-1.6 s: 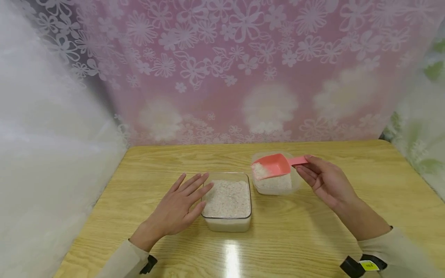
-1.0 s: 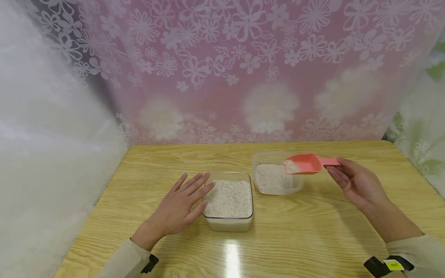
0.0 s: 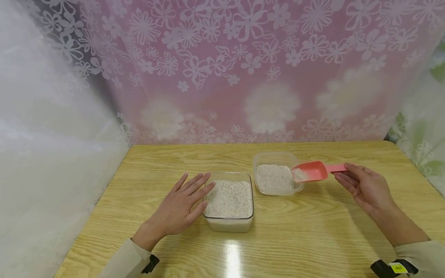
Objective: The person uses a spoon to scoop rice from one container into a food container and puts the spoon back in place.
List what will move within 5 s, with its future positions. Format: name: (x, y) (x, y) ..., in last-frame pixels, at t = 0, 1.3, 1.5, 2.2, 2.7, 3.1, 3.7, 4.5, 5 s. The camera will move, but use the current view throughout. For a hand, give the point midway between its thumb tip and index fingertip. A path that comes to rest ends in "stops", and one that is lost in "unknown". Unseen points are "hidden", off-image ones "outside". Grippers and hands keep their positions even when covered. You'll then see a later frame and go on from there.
pink plastic scoop: (316, 171) (318, 171) (317, 171) (316, 171) (312, 172) (310, 171) (308, 171) (298, 172) (290, 172)
right hand: (350, 166) (352, 164) (352, 164) (349, 163) (346, 163) (342, 161) (339, 160) (328, 159) (318, 159)

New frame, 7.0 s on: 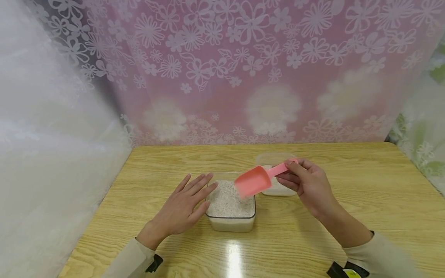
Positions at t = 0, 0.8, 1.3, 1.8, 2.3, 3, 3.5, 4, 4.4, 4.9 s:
pink plastic scoop: (259, 179) (236, 201) (236, 200) (242, 194) (247, 187) (267, 173) (285, 164) (288, 167) (286, 170) (286, 172)
right hand: (291, 164) (259, 184) (264, 184) (272, 179) (278, 175) (299, 164) (315, 160) (317, 163) stops

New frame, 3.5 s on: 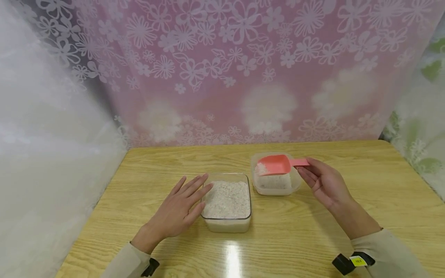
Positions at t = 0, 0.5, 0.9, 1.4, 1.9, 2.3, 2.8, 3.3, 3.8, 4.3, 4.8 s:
pink plastic scoop: (280, 164) (283, 167) (281, 170) (281, 171) (282, 172) (281, 172) (279, 173) (280, 169) (277, 164) (274, 162) (283, 160)
right hand: (310, 160) (312, 162) (310, 164) (310, 165) (311, 163) (311, 163) (308, 164) (309, 161) (304, 156) (299, 154) (314, 154)

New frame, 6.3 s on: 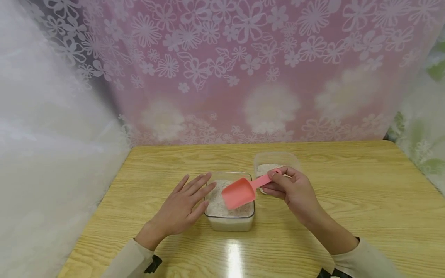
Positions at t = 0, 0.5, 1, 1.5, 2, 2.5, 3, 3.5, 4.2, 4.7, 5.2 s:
pink plastic scoop: (244, 191) (238, 196) (232, 201) (236, 198) (242, 194) (258, 174) (279, 158) (285, 156) (278, 160) stops
right hand: (274, 176) (263, 180) (258, 185) (266, 183) (273, 181) (290, 166) (312, 153) (314, 152) (306, 153) (303, 150) (303, 150)

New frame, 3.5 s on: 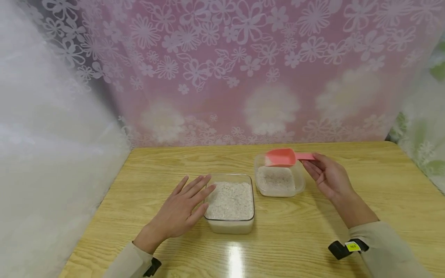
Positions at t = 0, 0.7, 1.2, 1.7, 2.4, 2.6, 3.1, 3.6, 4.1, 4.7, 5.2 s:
pink plastic scoop: (285, 158) (279, 161) (277, 160) (277, 161) (283, 163) (284, 163) (290, 163) (295, 161) (288, 158) (259, 184) (246, 194)
right hand: (315, 154) (306, 154) (304, 152) (304, 151) (308, 152) (309, 153) (316, 154) (325, 153) (327, 153) (292, 169) (274, 178)

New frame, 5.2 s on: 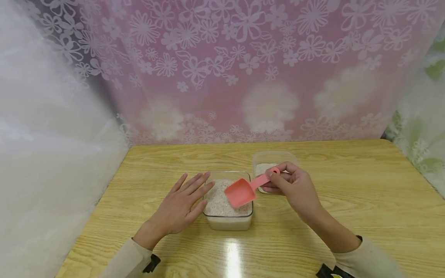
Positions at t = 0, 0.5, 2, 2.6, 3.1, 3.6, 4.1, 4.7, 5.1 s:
pink plastic scoop: (245, 191) (240, 199) (247, 186) (266, 167) (285, 156) (289, 157) (287, 160) stops
right hand: (273, 175) (265, 184) (279, 177) (300, 163) (316, 156) stops

